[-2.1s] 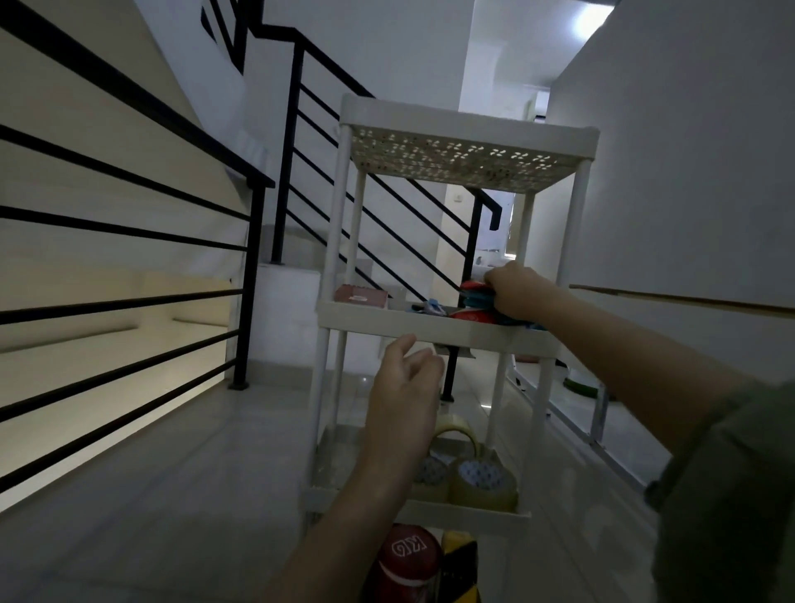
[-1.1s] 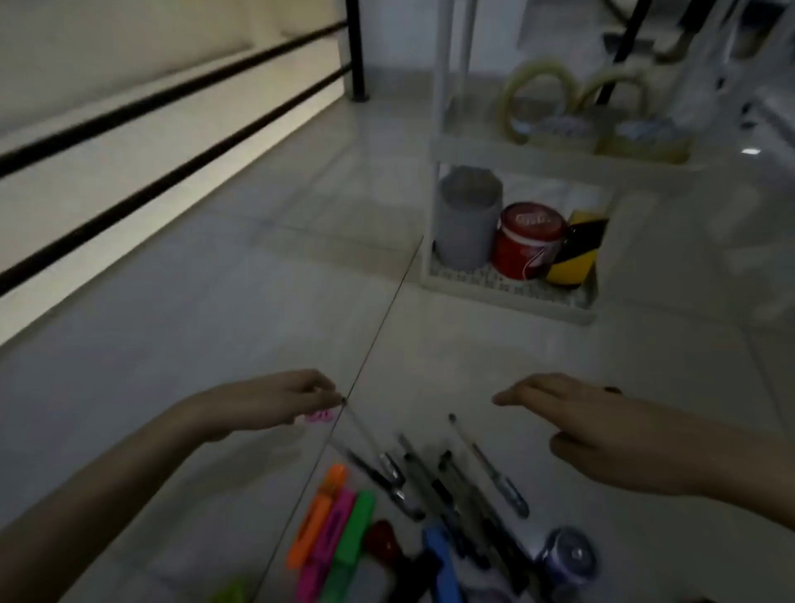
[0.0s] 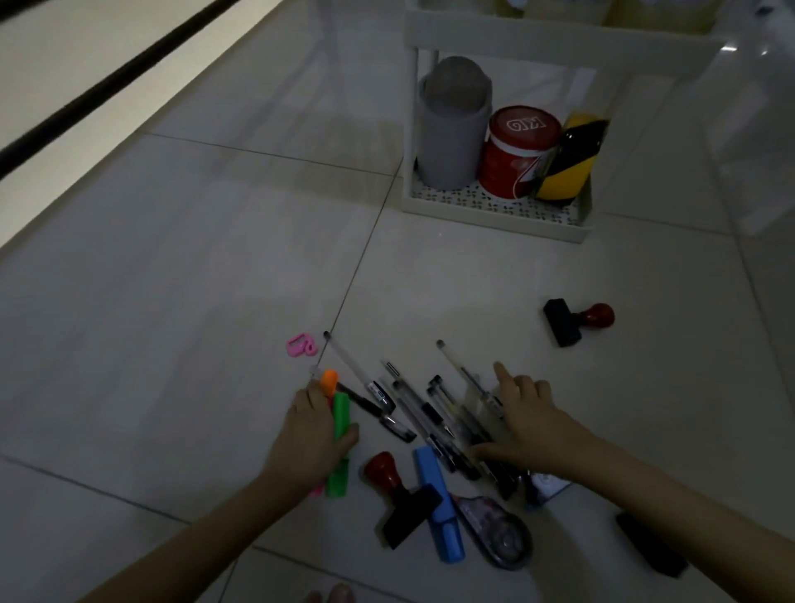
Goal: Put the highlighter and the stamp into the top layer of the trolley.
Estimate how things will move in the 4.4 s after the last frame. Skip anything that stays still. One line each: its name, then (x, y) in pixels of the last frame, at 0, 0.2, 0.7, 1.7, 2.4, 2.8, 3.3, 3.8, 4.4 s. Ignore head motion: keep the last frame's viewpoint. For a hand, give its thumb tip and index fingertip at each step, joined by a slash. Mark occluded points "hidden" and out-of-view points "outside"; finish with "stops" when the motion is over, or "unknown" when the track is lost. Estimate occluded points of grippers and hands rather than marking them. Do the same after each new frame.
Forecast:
bunch of pens: (441, 416) (438, 404) (457, 390) (490, 397) (522, 355) (507, 311) (498, 321) (473, 309) (474, 261)
orange highlighter: (327, 385) (335, 376) (323, 383) (302, 395) stops
pink highlighter: (319, 479) (320, 470) (331, 416) stops
green highlighter: (339, 444) (345, 440) (352, 419) stops
left hand: (360, 422)/(321, 375) (365, 407)/(318, 362) (374, 424)/(361, 342) (456, 412)/(472, 409) (476, 374)/(498, 331) (464, 315)/(528, 357) (499, 272)/(511, 300) (477, 266)/(494, 270) (469, 218)/(490, 236)
right hand: (464, 447)/(494, 353) (420, 448)/(461, 355) (462, 415)/(468, 376) (460, 356)/(456, 373) (478, 319)/(480, 322) (448, 313)/(452, 307) (450, 318)/(447, 303) (434, 328)/(442, 269) (522, 300)/(467, 300)

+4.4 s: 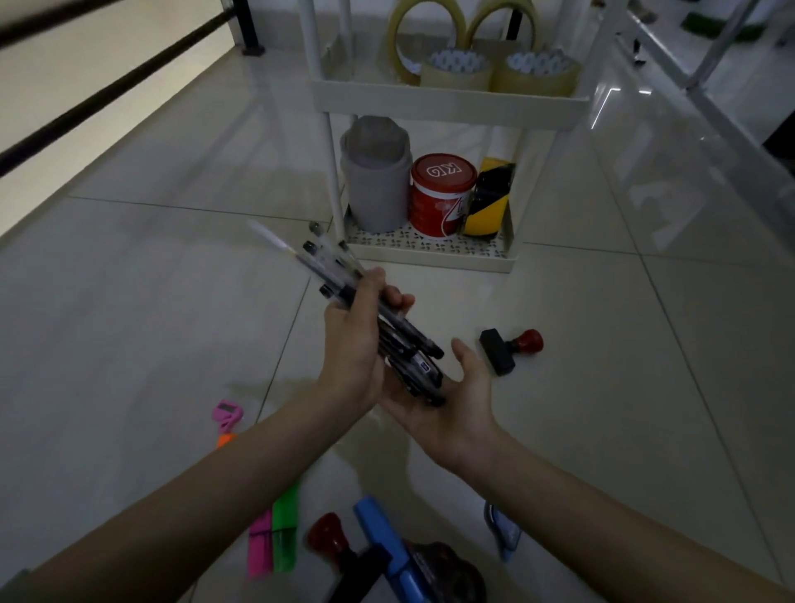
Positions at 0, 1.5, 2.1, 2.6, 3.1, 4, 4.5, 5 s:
bunch of pens: (373, 317) (410, 383) (418, 411) (470, 477) (453, 436) hidden hidden hidden
red-handled stamp: (598, 565) (598, 565) (598, 565) (593, 535) (562, 493) stops
left hand: (380, 269)/(397, 286) (421, 397)/(421, 381) (439, 415)/(435, 430) (500, 489)/(497, 481) (483, 440)/(487, 444) unknown
right hand: (444, 340)/(393, 346) (391, 353)/(383, 364) (508, 370)/(495, 385) (561, 544)/(597, 504) (446, 389)/(458, 397) unknown

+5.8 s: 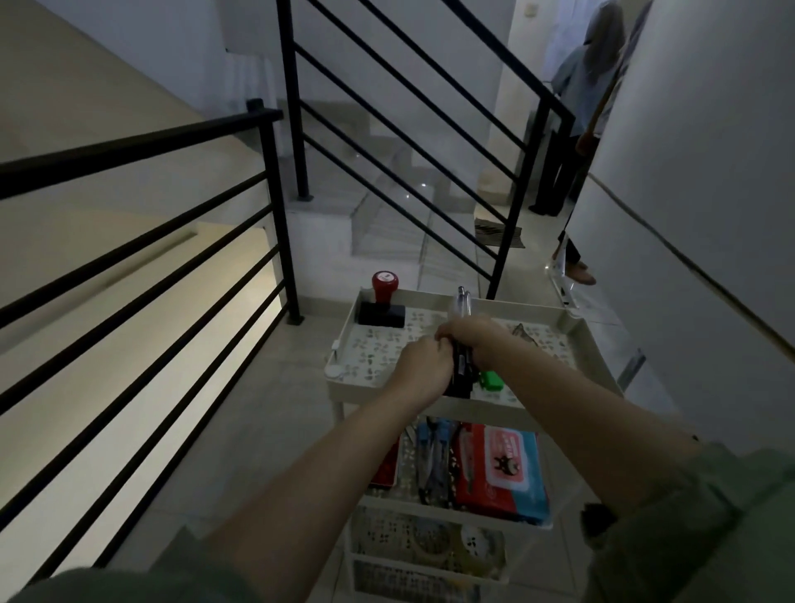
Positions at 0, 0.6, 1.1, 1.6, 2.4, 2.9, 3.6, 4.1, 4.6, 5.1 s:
bunch of pens: (462, 348) (564, 368) (562, 386) (566, 384) (544, 367) (561, 354) stops
left hand: (443, 333)/(439, 355) (564, 378)/(552, 334) (569, 384)/(550, 374) (570, 380)/(544, 366) (531, 414)/(511, 399) outside outside outside outside outside
right hand: (434, 336)/(441, 334) (553, 320)/(572, 306) (565, 332)/(561, 337) (562, 337)/(571, 326) (546, 341)/(569, 370) outside outside outside outside outside

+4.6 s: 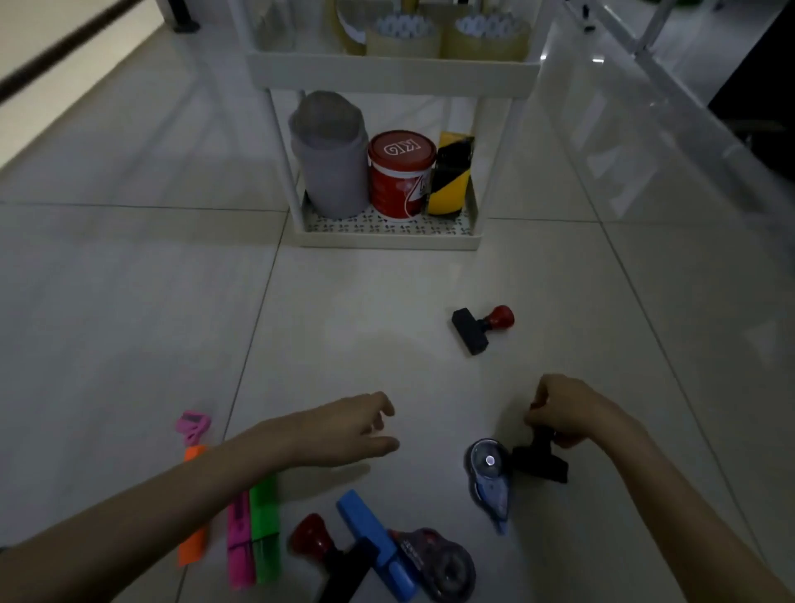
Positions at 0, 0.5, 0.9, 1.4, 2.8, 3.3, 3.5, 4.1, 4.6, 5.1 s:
red-handled stamp: (542, 448) (416, 366) (370, 348) (319, 415) (268, 357) outside hidden hidden hidden hidden
red-handled stamp: (481, 326) (472, 323) (462, 337) (366, 390) (318, 360) (227, 15) outside hidden hidden hidden
red-handled stamp: (333, 557) (333, 557) (333, 557) (333, 557) (353, 348) outside hidden hidden hidden hidden
left hand: (403, 440)/(398, 409) (434, 382)/(437, 374) (385, 356)/(394, 351) (343, 430)/(351, 426) (289, 351)/(312, 345) unknown
right hand: (525, 415)/(538, 411) (456, 301)/(459, 308) (470, 340)/(468, 332) (344, 387)/(329, 356) (323, 319)/(318, 320) outside unknown

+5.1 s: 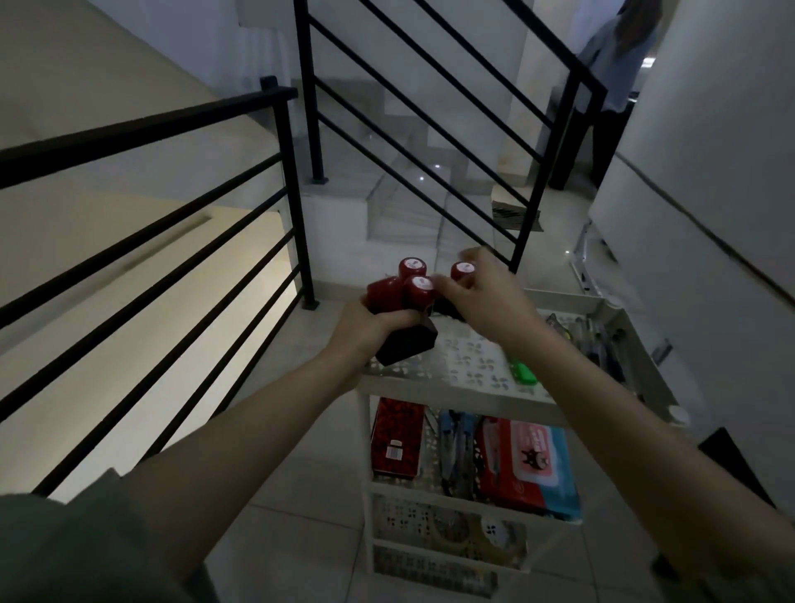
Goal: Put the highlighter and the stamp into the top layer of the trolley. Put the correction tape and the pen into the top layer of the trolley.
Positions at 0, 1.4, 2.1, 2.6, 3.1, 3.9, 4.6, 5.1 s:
red-handled stamp: (388, 305) (417, 307) hidden hidden hidden hidden hidden hidden
red-handled stamp: (414, 321) (450, 308) hidden hidden hidden hidden hidden hidden
left hand: (426, 315)/(419, 302) (420, 321)/(399, 250) outside outside outside outside outside outside
right hand: (431, 274)/(456, 251) (456, 325)/(482, 261) outside outside outside outside outside outside

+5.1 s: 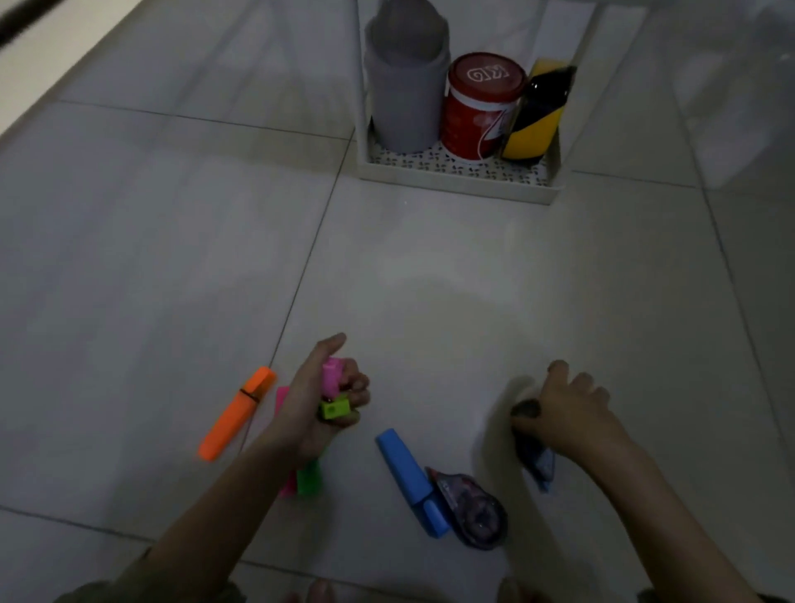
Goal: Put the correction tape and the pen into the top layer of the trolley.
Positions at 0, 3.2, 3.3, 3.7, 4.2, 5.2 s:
orange highlighter: (237, 414) (237, 414) (237, 414) (237, 414) (237, 414) (377, 371)
pink highlighter: (284, 435) (284, 435) (284, 435) (284, 435) (284, 435) (392, 386)
green highlighter: (308, 476) (308, 476) (308, 476) (308, 476) (308, 476) (410, 415)
blue highlighter: (412, 482) (412, 482) (412, 482) (412, 482) (412, 482) (426, 363)
blue correction tape: (534, 441) hidden hidden hidden (489, 349) (489, 349)

